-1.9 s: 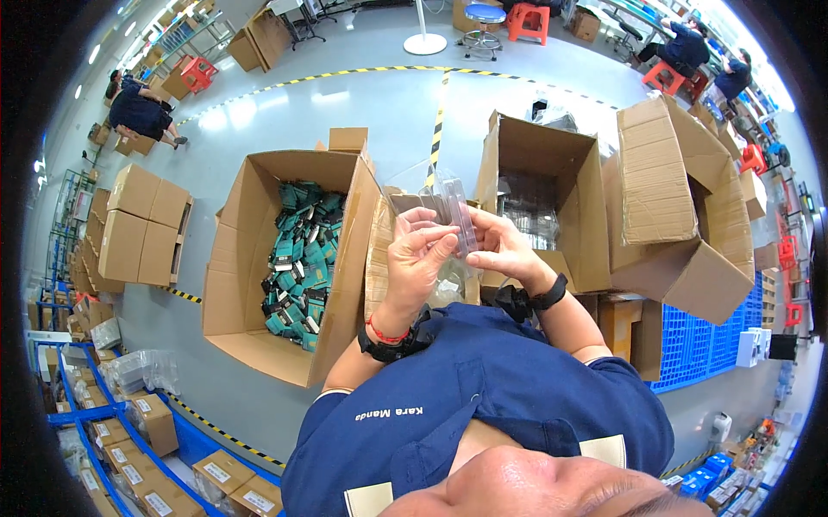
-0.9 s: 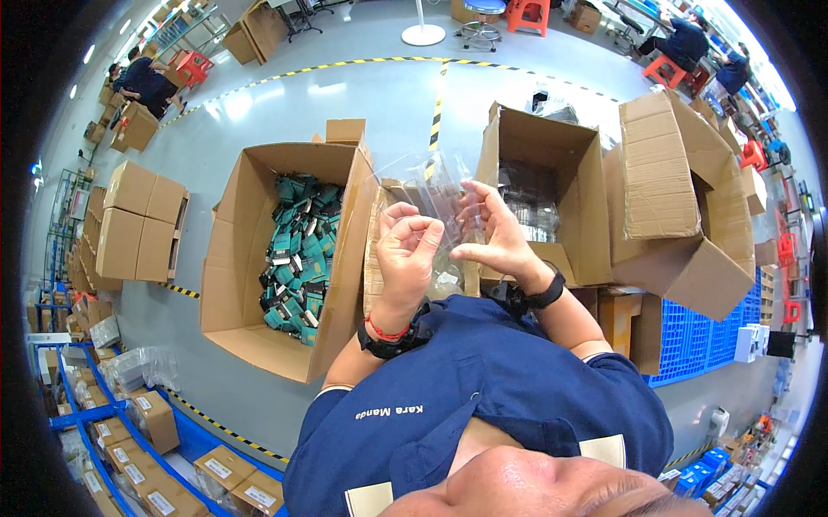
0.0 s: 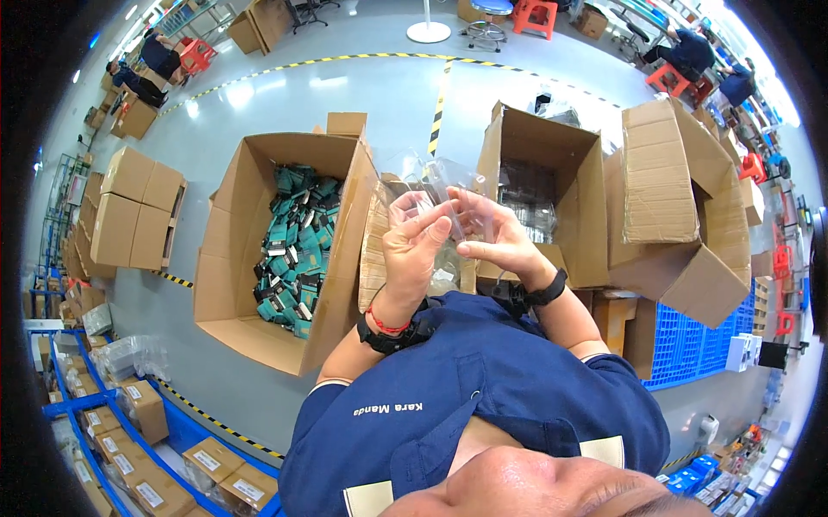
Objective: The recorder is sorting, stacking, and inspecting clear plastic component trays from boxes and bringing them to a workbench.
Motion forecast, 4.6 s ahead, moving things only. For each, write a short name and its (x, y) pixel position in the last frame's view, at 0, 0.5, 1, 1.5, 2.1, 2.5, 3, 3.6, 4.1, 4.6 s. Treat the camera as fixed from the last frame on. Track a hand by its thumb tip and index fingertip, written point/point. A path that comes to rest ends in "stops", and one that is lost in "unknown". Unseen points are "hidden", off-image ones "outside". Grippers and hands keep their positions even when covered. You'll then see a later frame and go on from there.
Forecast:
clear plastic tray: (455, 200) (514, 175) (426, 252) (451, 196) (425, 209) (388, 243) (387, 355) stops
left hand: (449, 224)/(449, 205) (417, 212)/(420, 211) (417, 204)/(425, 198) (441, 221)/(446, 208) (424, 220)/(426, 198) (403, 255)/(404, 236) (390, 353)/(386, 340) (385, 357)/(393, 354) unknown
right hand: (461, 252)/(449, 197) (490, 216)/(487, 169) (460, 254)/(451, 230) (448, 236)/(472, 178) (422, 251)/(452, 184) (400, 287)/(413, 226) (437, 238)/(439, 238) (448, 246)/(449, 244) (442, 253)/(445, 251) (441, 261)/(442, 258)

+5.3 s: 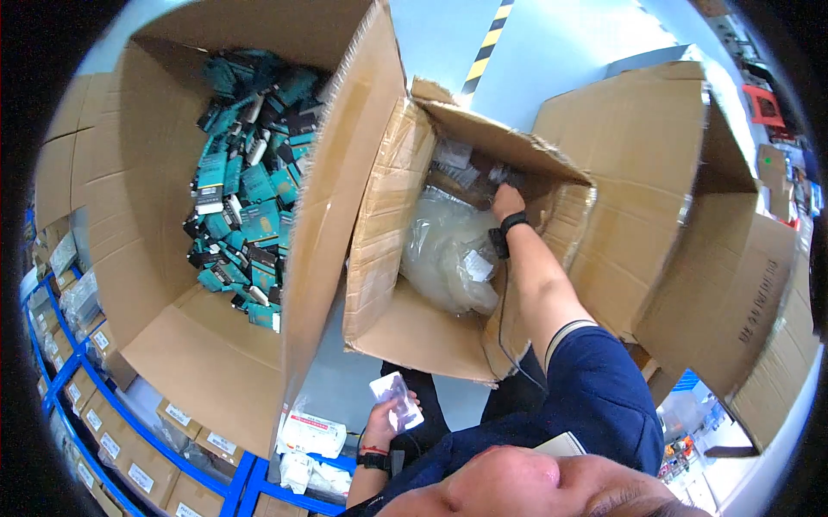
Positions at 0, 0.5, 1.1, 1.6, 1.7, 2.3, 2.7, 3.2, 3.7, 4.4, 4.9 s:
clear plastic tray: (396, 402) (388, 415) outside outside outside outside (682, 497) (729, 462) (752, 447) (772, 418) (790, 394)
flat clear plastic lid: (498, 178) (517, 319) outside outside outside outside (681, 498) (728, 462) (751, 447) (776, 410) (795, 385)
left hand: (395, 400)/(401, 383) (388, 430)/(416, 378) outside outside outside outside/(649, 516) (676, 505)/(694, 485) (726, 470)/(737, 449) (750, 454)/(759, 433) (770, 418)/(773, 413) (790, 397)/(793, 385)
right hand: (500, 196)/(498, 196) (554, 361)/(555, 355) outside outside outside outside (671, 507)/(680, 495) (722, 473)/(726, 461) (746, 458)/(750, 445) (767, 430)/(770, 416) (785, 405)/(789, 392)

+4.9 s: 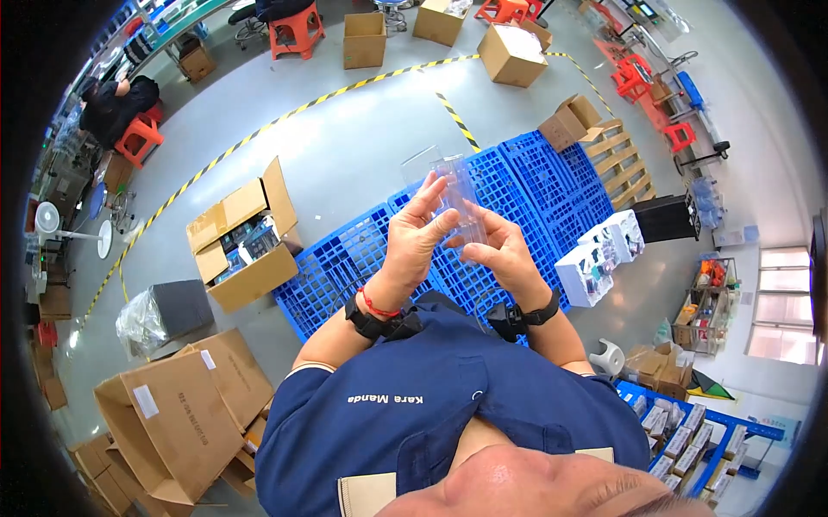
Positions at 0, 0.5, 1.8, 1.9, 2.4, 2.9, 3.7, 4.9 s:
clear plastic tray: (459, 204) (475, 95) (508, 19) (512, 16) (513, 10) (516, 5) (508, 15) (508, 22)
flat clear plastic lid: (428, 178) (446, 107) (488, 36) (491, 33) (486, 30) (474, 28) (497, 39) (501, 50)
left hand: (452, 216)/(445, 180) (467, 100)/(469, 93) (504, 21)/(502, 20) (508, 19)/(506, 18) (512, 15)/(509, 14) (493, 10)/(494, 8) (496, 7)/(497, 3) (500, 6)/(503, 7)
right hand: (466, 250)/(460, 205) (475, 124)/(489, 98) (507, 26)/(510, 23) (513, 24)/(512, 20) (519, 18)/(512, 14) (528, 9)/(512, 9) (514, 26)/(509, 8) (507, 25)/(519, 13)

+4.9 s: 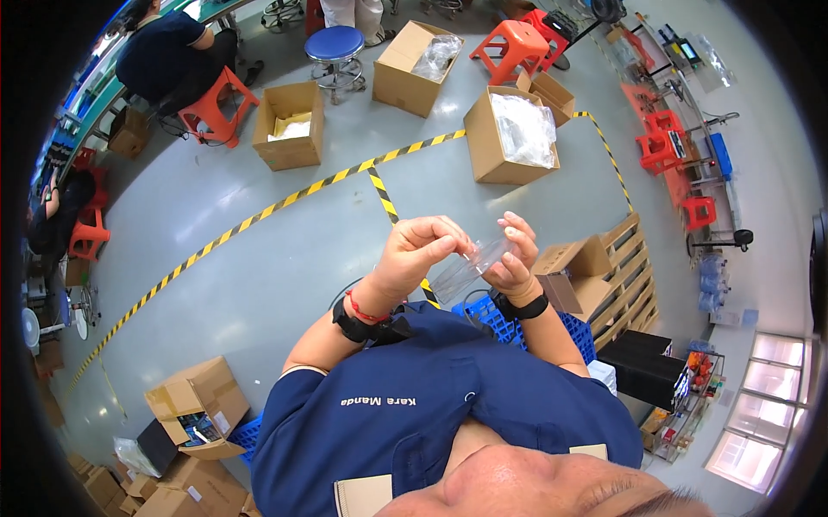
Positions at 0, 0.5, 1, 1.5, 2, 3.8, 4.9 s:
clear plastic tray: (471, 265) (469, 270) (473, 258) (457, 259) (444, 260) (372, 226) (462, 116)
flat clear plastic lid: (461, 266) (458, 276) (405, 279) (381, 280) (378, 282) (344, 226) (433, 107)
left hand: (454, 241)/(460, 244) (443, 273)/(445, 275) (422, 229)/(429, 236) (375, 292)/(369, 291) (383, 290)/(370, 275) (368, 256)/(324, 210) (405, 122)/(422, 106)
right hand: (474, 248)/(504, 254) (475, 249)/(495, 261) (477, 249)/(508, 238) (451, 274)/(461, 265) (436, 273)/(447, 264) (393, 281)/(380, 214) (458, 156)/(472, 115)

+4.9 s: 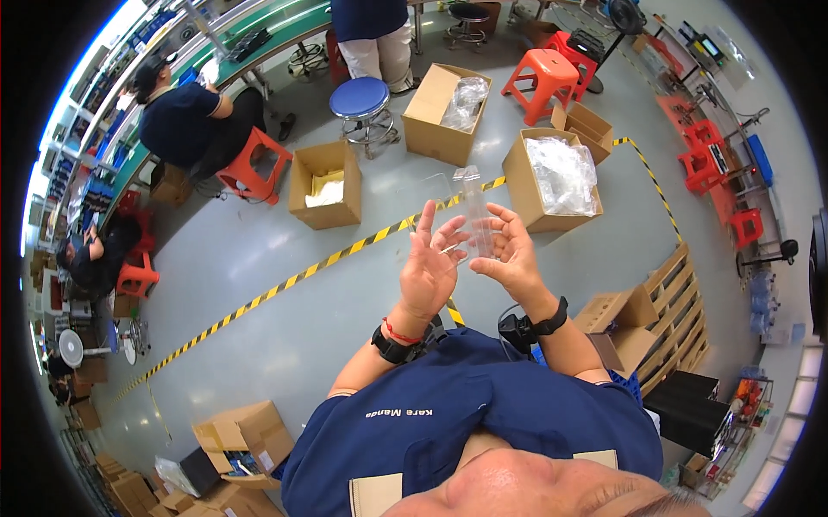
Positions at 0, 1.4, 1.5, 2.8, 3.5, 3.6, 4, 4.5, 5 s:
clear plastic tray: (475, 215) (540, 32) (540, 30) outside (478, 3) (478, 5) (481, 3) outside outside
left hand: (412, 233)/(433, 204) (544, 36)/(544, 39) (544, 34)/(544, 37) outside/(476, 7) (477, 4)/(467, 8) (477, 5)/(467, 8) (478, 2)/(470, 7) outside outside
right hand: (470, 267)/(488, 209) (544, 43)/(550, 26) (543, 41)/(550, 24) outside (489, 6)/outside (489, 8)/outside (490, 8)/outside outside/(492, 3) outside

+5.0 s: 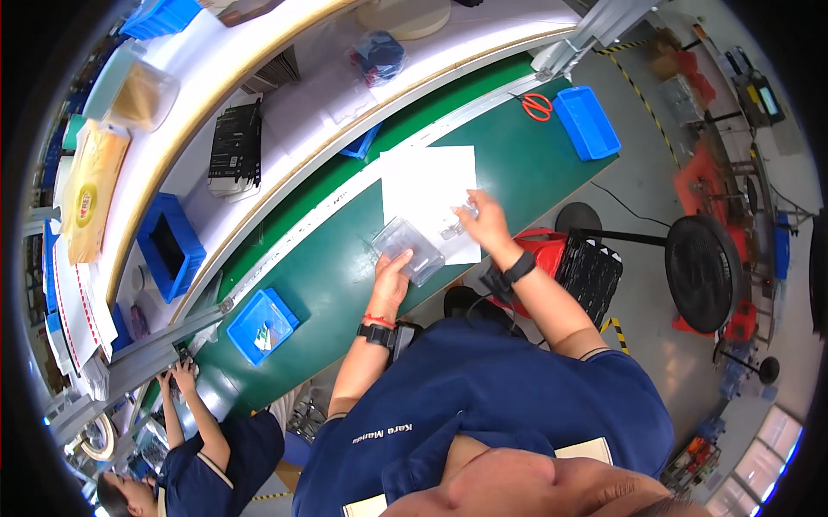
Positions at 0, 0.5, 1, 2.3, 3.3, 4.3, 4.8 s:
clear plastic tray: (408, 251) (429, 235) (438, 239) (437, 222) (429, 252) (407, 209) (393, 212)
second clear plastic tray: (449, 217) (443, 204) (441, 212) (459, 205) (448, 246) (440, 193) (415, 194)
white paper sheet: (430, 203) (430, 206) (413, 197) stops
left hand: (409, 251)/(404, 236) (430, 237)/(426, 223) (444, 258)/(432, 241) (446, 229)/(427, 187) (430, 249)/(426, 233) (415, 207)/(374, 206) (343, 151)/(306, 126)
right hand: (450, 214)/(464, 193) (442, 225)/(442, 206) (450, 229)/(448, 204) (461, 227)/(451, 204) (446, 243)/(449, 220) (442, 179)/(461, 160) (377, 150)/(375, 107)

